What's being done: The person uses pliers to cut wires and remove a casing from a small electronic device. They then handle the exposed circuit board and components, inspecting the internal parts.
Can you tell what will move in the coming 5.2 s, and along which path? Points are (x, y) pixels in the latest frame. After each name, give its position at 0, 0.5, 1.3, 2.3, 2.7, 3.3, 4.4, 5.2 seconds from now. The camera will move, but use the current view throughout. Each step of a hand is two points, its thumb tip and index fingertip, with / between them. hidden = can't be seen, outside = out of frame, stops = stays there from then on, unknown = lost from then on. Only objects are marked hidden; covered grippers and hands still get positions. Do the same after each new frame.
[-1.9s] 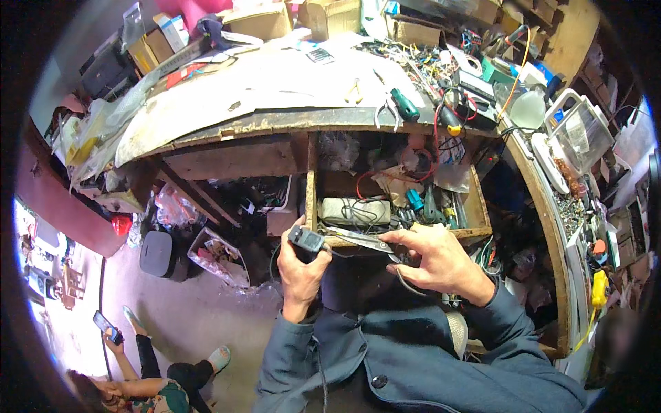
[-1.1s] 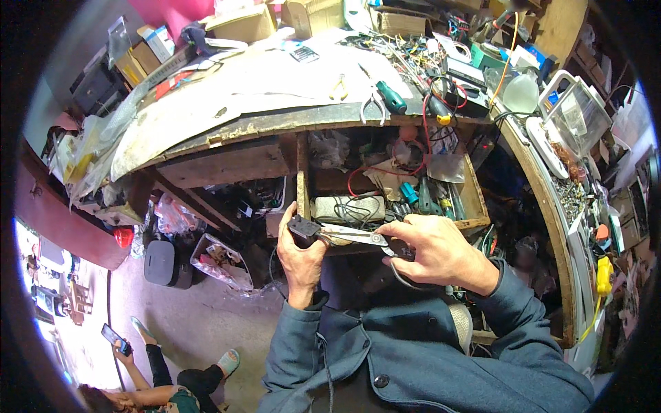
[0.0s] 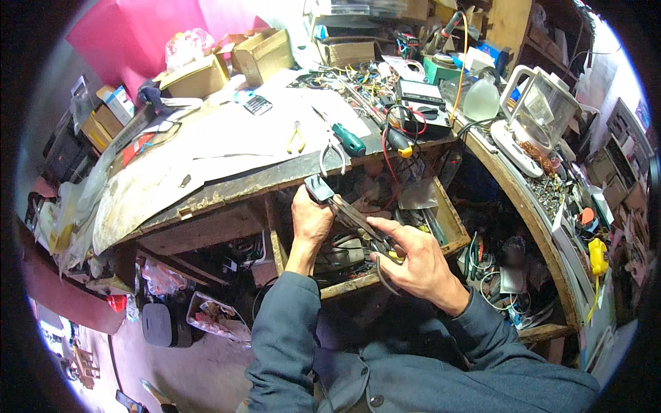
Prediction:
large metal scissors: (374, 237) (373, 229) (381, 231) (380, 229) (385, 213) (382, 224) (378, 218) (371, 223)
left hand: (339, 196)/(325, 191) (340, 199)/(328, 193) (335, 196)/(320, 191) (330, 191)/(322, 189) (333, 197)/(317, 188) (331, 196)/(315, 188) (333, 194)/(319, 186) (325, 190)/(312, 184)
right hand: (376, 255)/(375, 221) (379, 251)/(375, 215) (383, 248)/(378, 212) (380, 245)/(380, 210) (400, 234)/(386, 201) (387, 243)/(380, 208) (391, 238)/(380, 205) (373, 243)/(371, 209)

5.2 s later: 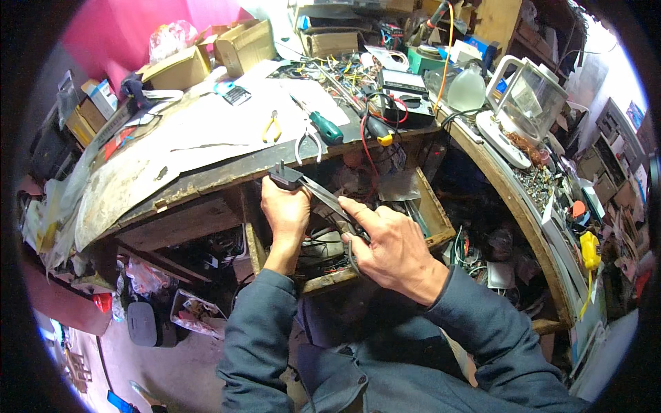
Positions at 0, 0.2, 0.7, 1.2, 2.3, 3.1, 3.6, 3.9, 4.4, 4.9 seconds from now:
black power adapter: (285, 178) (284, 180) (286, 185) (287, 181) (285, 181) (281, 188) (290, 186) (297, 186) stops
left hand: (302, 183)/(290, 177) (304, 185)/(289, 180) (302, 192)/(284, 184) (301, 192)/(284, 184) (301, 187)/(284, 182) (303, 194)/(291, 191) (311, 194)/(300, 189) (315, 192)/(302, 188) (311, 194)/(307, 194) (308, 197)/(303, 194)
right hand: (351, 237)/(349, 201) (353, 235)/(347, 198) (362, 240)/(351, 201) (364, 237)/(351, 194) (365, 231)/(347, 192) (354, 239)/(348, 200) (357, 239)/(374, 207) (359, 240)/(367, 208) (356, 245)/(354, 210) (354, 253)/(353, 217)

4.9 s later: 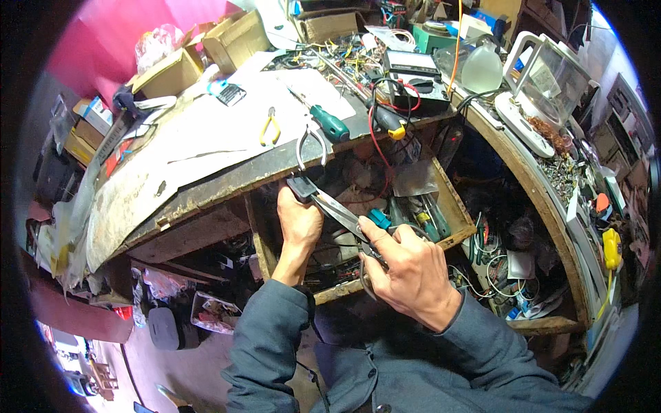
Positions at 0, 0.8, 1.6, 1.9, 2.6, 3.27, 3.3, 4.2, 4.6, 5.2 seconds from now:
black power adapter: (302, 188) (349, 167) (343, 162) stops
large metal scissors: (364, 233) (402, 224) (402, 212) (401, 212) (399, 214) (398, 199) (397, 199) (401, 193) (410, 197) (412, 199)
left hand: (317, 195)/(311, 193) (363, 179)/(353, 171) (374, 170)/(361, 173) (373, 169)/(360, 170) (376, 166)/(364, 169) (371, 162)/(375, 168) (372, 161)/(375, 168) (374, 159)/(376, 170) (374, 161)/(374, 165) (373, 166)/(358, 165)
right hand: (368, 259)/(366, 221) (404, 251)/(411, 215) (409, 242)/(409, 199) (404, 246)/(406, 200) (401, 245)/(404, 200) (407, 230)/(410, 187) (408, 229)/(411, 188) (409, 224)/(412, 183) (419, 225)/(418, 186) (421, 229)/(421, 192)

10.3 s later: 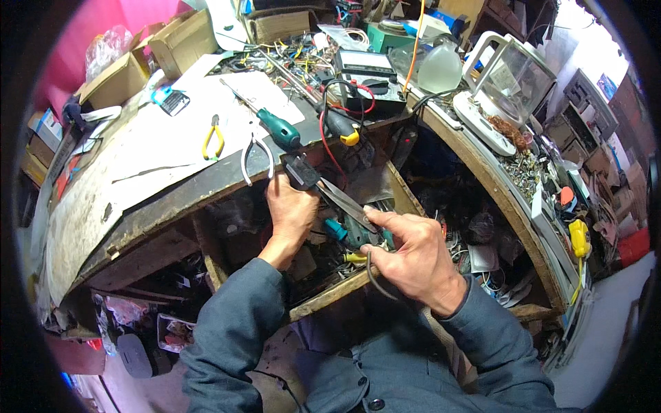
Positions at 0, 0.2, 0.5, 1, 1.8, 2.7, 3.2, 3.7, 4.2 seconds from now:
large metal scissors: (367, 220) (367, 216) (364, 219) (358, 222) (356, 228) (358, 230) (360, 222) stops
right hand: (370, 248)/(371, 207) (375, 249)/(371, 208) (369, 248)/(368, 208) (363, 251)/(364, 213) (353, 255)/(362, 216) (352, 254)/(359, 216) (364, 249)/(365, 209) (355, 253)/(359, 217) (359, 251)/(363, 211)

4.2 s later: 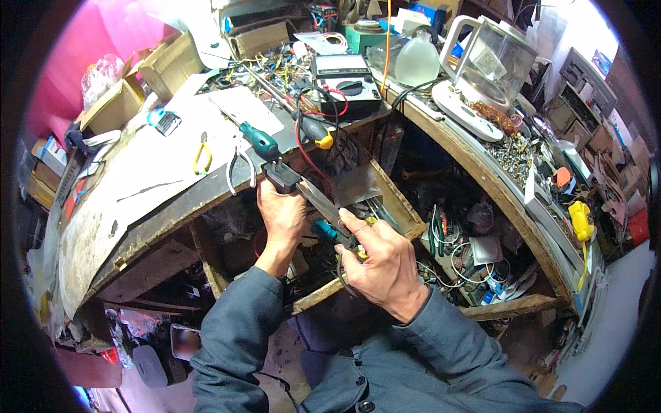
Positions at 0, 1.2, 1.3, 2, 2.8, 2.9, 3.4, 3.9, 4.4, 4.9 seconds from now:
large metal scissors: (342, 224) (347, 216) (347, 217) (351, 212) (348, 218) (347, 218) (345, 218) (345, 220) (349, 219) (350, 217)
right hand: (346, 250)/(345, 211) (353, 238)/(356, 203) (350, 235)/(369, 213) (350, 235)/(386, 216) (355, 248)/(378, 235) (355, 249)/(378, 235) (353, 246)/(376, 235) stops

